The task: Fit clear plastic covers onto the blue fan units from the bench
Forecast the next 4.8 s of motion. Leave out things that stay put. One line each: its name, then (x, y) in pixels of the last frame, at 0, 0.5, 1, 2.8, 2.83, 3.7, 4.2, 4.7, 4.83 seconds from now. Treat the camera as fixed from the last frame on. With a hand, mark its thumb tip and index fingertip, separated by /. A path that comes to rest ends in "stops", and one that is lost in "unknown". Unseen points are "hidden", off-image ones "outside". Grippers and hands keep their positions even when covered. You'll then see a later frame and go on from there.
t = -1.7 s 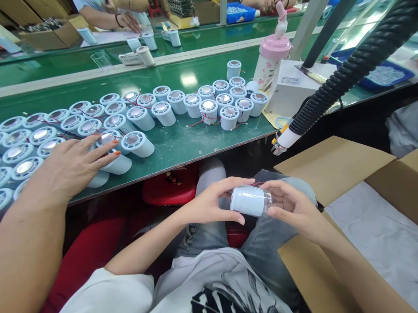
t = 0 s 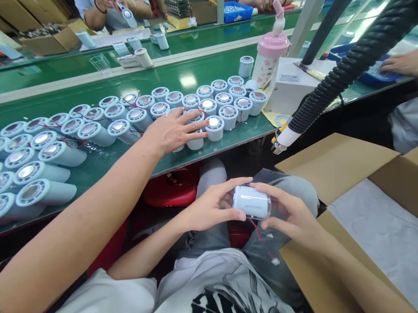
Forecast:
thin clear plastic wrap: hidden hidden hidden (402, 219) (402, 219) (402, 219) (402, 219) (394, 210) (397, 208)
left hand: (247, 215)/(255, 181) (242, 224)/(251, 182) (248, 224)/(255, 176) unknown
right hand: (262, 217)/(254, 191) (264, 220)/(250, 197) (268, 223)/(262, 190) unknown

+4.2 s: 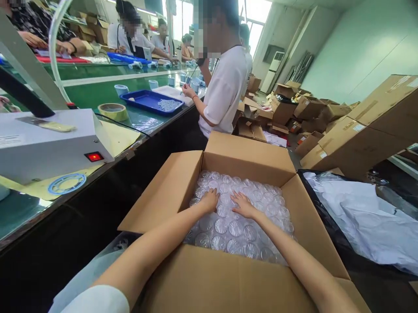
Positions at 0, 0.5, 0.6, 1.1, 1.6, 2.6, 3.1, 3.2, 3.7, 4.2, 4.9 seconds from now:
thin clear plastic wrap: (227, 200) (229, 198) (229, 195) (232, 192) (229, 193) (229, 186) (230, 187) (227, 186) (237, 186) (232, 185) (232, 189)
left hand: (219, 206)/(220, 197) (224, 206)/(224, 199) (224, 204)/(225, 198) (226, 199)/(225, 193) (226, 197)/(224, 192) (232, 171)/(230, 170) unknown
right hand: (230, 210)/(228, 198) (233, 193)/(233, 188) (231, 186)/(232, 181) (233, 182)/(234, 181) (233, 187)/(235, 185) (231, 185)/(232, 185) (235, 181)/(236, 181) (235, 181)/(237, 181) (249, 179)/(251, 177) (245, 180)/(246, 178) (242, 187)/(243, 185)

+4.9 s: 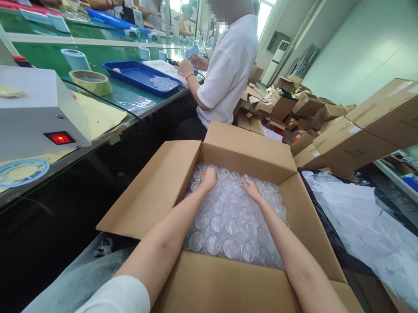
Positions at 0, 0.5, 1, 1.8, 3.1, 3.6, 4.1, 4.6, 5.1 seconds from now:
thin clear plastic wrap: (229, 184) (230, 179) (227, 190) (234, 183) (240, 180) (222, 172) (232, 184) (216, 174) (216, 188)
left hand: (218, 177)/(214, 175) (226, 165)/(222, 164) (222, 190)/(219, 186) (225, 176)/(222, 175) (227, 165)/(226, 165) (230, 162)/(230, 164) (233, 168)/(235, 169) (217, 179)/(222, 174) (214, 191)/(209, 194)
right hand: (239, 183)/(240, 181) (238, 185)/(238, 182) (238, 184)/(239, 182) (252, 180)/(253, 176) (258, 168)/(259, 168) (236, 170)/(236, 166) (249, 168)/(248, 169) (230, 176)/(216, 178) (196, 255)/(193, 255)

